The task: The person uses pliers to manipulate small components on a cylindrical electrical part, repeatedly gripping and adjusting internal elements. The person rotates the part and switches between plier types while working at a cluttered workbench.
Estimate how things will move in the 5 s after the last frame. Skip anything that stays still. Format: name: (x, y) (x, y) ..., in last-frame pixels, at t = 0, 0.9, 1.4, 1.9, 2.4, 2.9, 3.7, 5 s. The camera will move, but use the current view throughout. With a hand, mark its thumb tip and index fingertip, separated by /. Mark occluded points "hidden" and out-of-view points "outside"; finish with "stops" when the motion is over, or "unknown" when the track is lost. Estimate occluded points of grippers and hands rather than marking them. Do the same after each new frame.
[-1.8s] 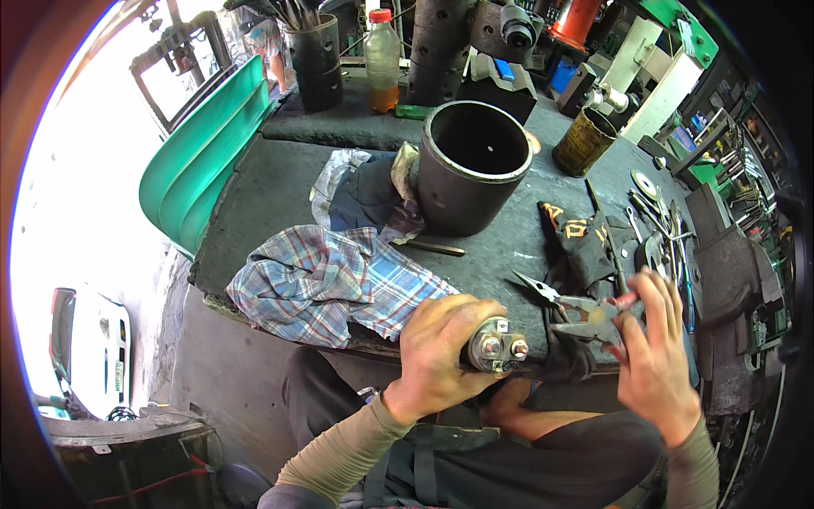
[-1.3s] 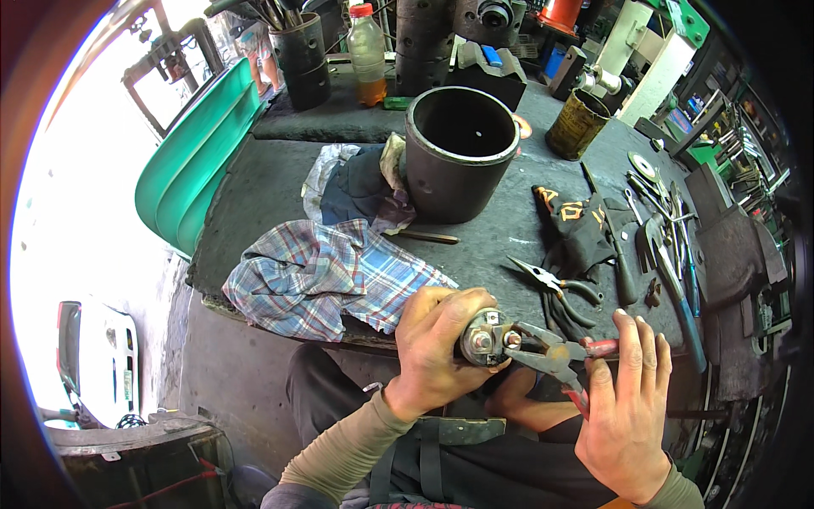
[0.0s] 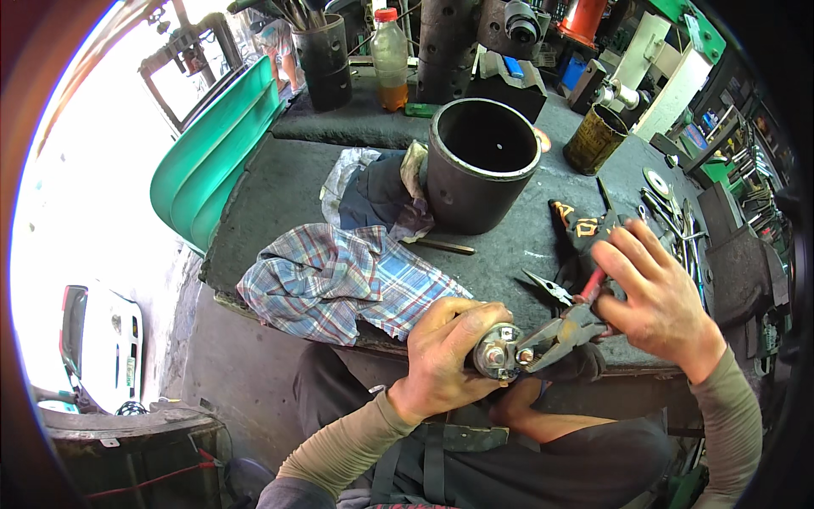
cylindrical starter solenoid: (500, 352) (497, 349) (497, 358) (495, 355) (494, 350) (494, 342) (495, 351) (501, 290)
red-handled combination pliers: (582, 322) (577, 371) (572, 387) (582, 354) (585, 314) (571, 360) (577, 340) (612, 316)
left hand: (513, 362)/(505, 313) (516, 350)/(503, 312) (511, 360)/(505, 315) (513, 359)/(505, 315) (504, 351)/(503, 314) (508, 353)/(502, 309) (511, 357)/(504, 313) (508, 322)/(486, 216)
right hand: (609, 312)/(611, 300) (592, 408)/(614, 365) (587, 413)/(609, 384) (606, 360)/(619, 344) (615, 311)/(617, 290) (593, 395)/(614, 351) (604, 346)/(615, 328) (625, 368)/(630, 328)

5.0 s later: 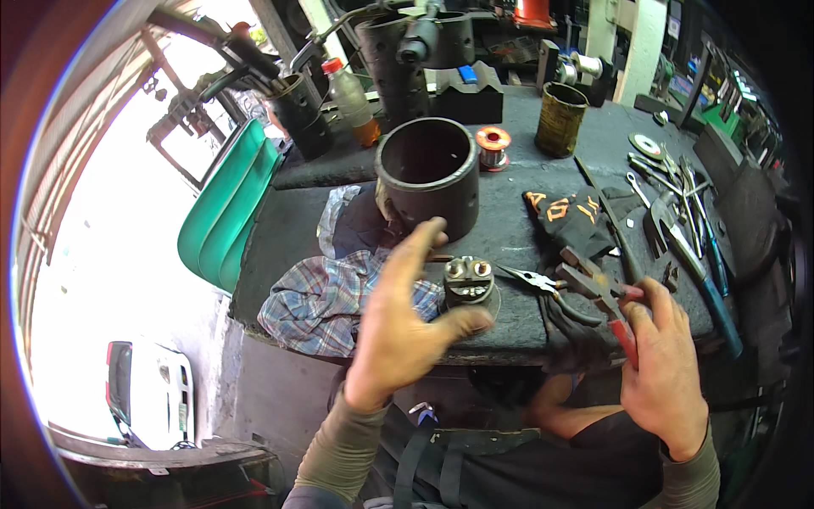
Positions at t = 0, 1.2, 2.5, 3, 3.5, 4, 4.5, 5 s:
cylindrical starter solenoid: (468, 284) (468, 284) (468, 284) (468, 284) (461, 300) (466, 330) (476, 334) (471, 343)
red-handled combination pliers: (608, 294) (544, 290) (570, 282) (558, 284) (557, 306) (563, 336) (567, 347) (560, 350)
left hand: (485, 316)/(443, 221) (459, 259)/(475, 249) (504, 318)/(466, 236) (483, 321)/(441, 228) (486, 317)/(454, 261) (487, 351)/(461, 284) (495, 357)/(474, 289) (488, 357)/(488, 310)
right hand: (633, 347)/(629, 303) (591, 330)/(598, 301) (603, 325)/(598, 289) (585, 324)/(588, 289) (589, 348)/(595, 299) (591, 370)/(604, 320) (581, 379)/(601, 338) (578, 371)/(596, 349)

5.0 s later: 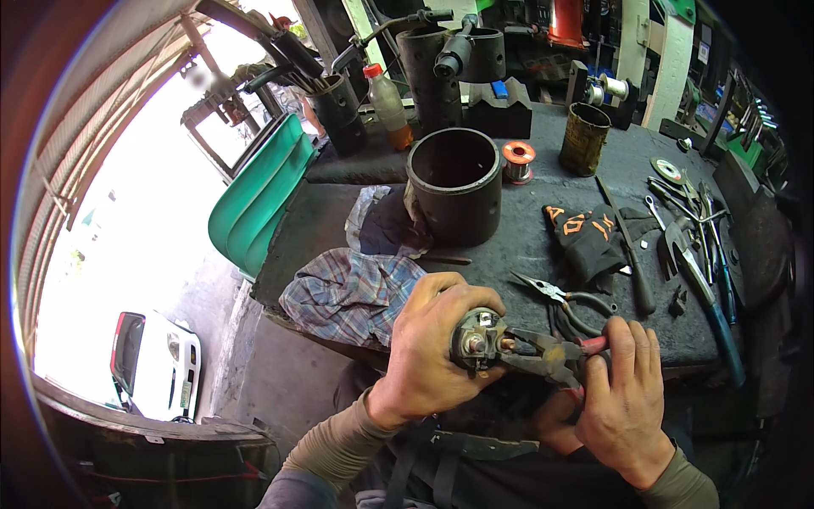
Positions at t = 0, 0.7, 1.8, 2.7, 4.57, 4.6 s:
cylindrical starter solenoid: (478, 341) (470, 316) (479, 344) (475, 331) (478, 348) (478, 348)
red-handled combination pliers: (562, 360) (574, 341) (565, 360) (564, 352) (561, 367) (561, 367)
left hand: (493, 359)/(496, 312) (487, 348)/(496, 294) (488, 365)/(500, 318) (485, 350)/(493, 300) (478, 364)/(494, 316) (478, 365)/(494, 318)
right hand: (578, 382)/(597, 361) (581, 376)/(598, 336) (582, 380)/(597, 360) (582, 374)/(588, 341) (573, 390)/(589, 366) (572, 390)/(589, 365)

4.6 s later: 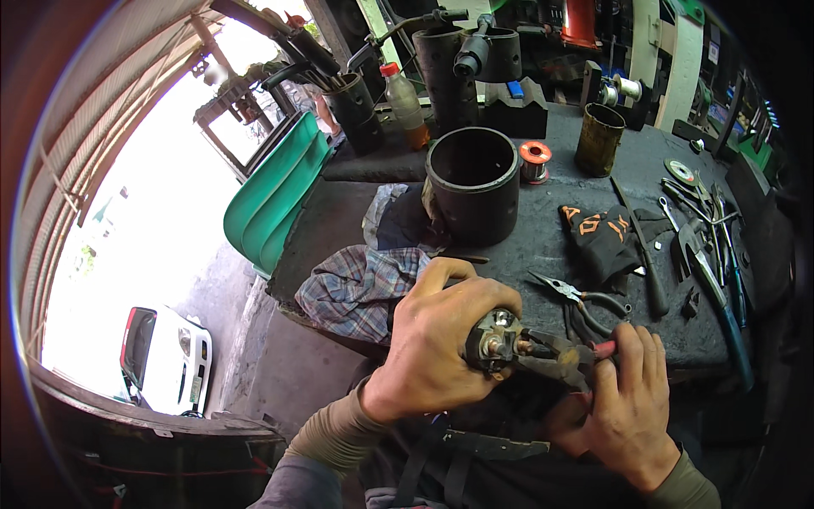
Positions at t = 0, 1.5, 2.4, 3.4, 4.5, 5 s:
cylindrical starter solenoid: (495, 341) (492, 337) (487, 320) (483, 376) (488, 336) (470, 337)
red-handled combination pliers: (575, 363) (574, 357) (575, 343) (566, 380) (571, 355) (579, 342)
left hand: (494, 359)/(511, 311) (497, 360)/(511, 314) (493, 344)/(501, 294) (481, 401)/(511, 360) (499, 358)/(509, 313) (484, 372)/(497, 332)
right hand: (586, 386)/(603, 361) (584, 385)/(601, 360) (583, 380)/(596, 340) (587, 381)/(596, 354) (584, 379)/(598, 350) (586, 369)/(598, 329)

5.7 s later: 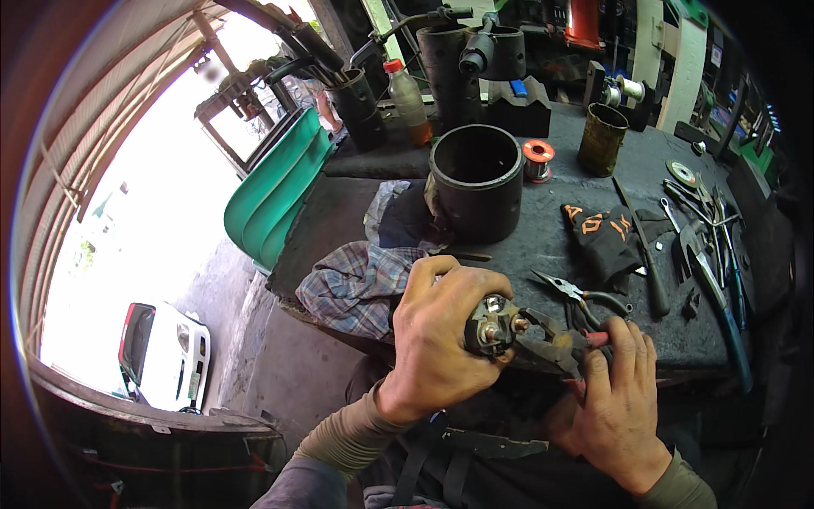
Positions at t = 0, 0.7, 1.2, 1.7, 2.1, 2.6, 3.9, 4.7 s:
cylindrical starter solenoid: (491, 326) (474, 345) (485, 326) (484, 346) (473, 335) (490, 325) (483, 326) (483, 362)
red-handled combination pliers: (568, 349) (568, 353) (564, 347) (564, 362) (572, 355) (566, 348) (572, 347) (560, 376)
left hand: (498, 340)/(506, 296) (482, 378)/(499, 334) (495, 348)/(497, 301) (488, 378)/(505, 333) (487, 373)/(495, 330) (499, 347)/(502, 301) (499, 345)/(495, 303) (480, 392)/(504, 352)
right hand: (573, 386)/(590, 344) (590, 373)/(591, 344) (575, 380)/(584, 340) (577, 388)/(590, 357) (576, 390)/(591, 346) (575, 384)/(587, 342) (580, 384)/(592, 341) (570, 401)/(587, 370)

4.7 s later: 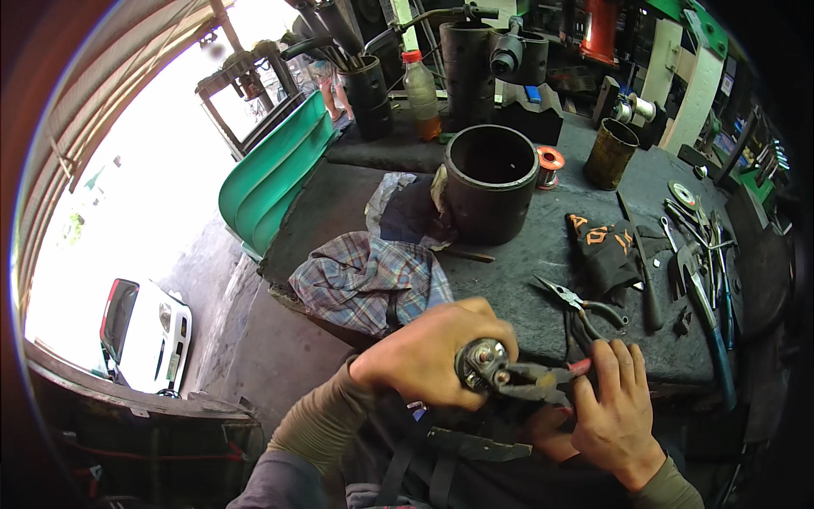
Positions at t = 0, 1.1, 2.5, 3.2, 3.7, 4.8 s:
cylindrical starter solenoid: (482, 365) (492, 340) (488, 345) (482, 330) (496, 333) (491, 331)
red-handled combination pliers: (555, 383) (563, 364) (558, 371) (562, 352) (565, 360) (562, 354)
left hand: (477, 395)/(504, 356) (494, 358)/(504, 314) (490, 371)/(506, 331) (492, 353)/(500, 311) (498, 353)/(507, 309) (497, 347)/(504, 305)
right hand: (562, 408)/(581, 379) (567, 396)/(583, 368) (564, 401)/(578, 374) (570, 391)/(579, 357) stops

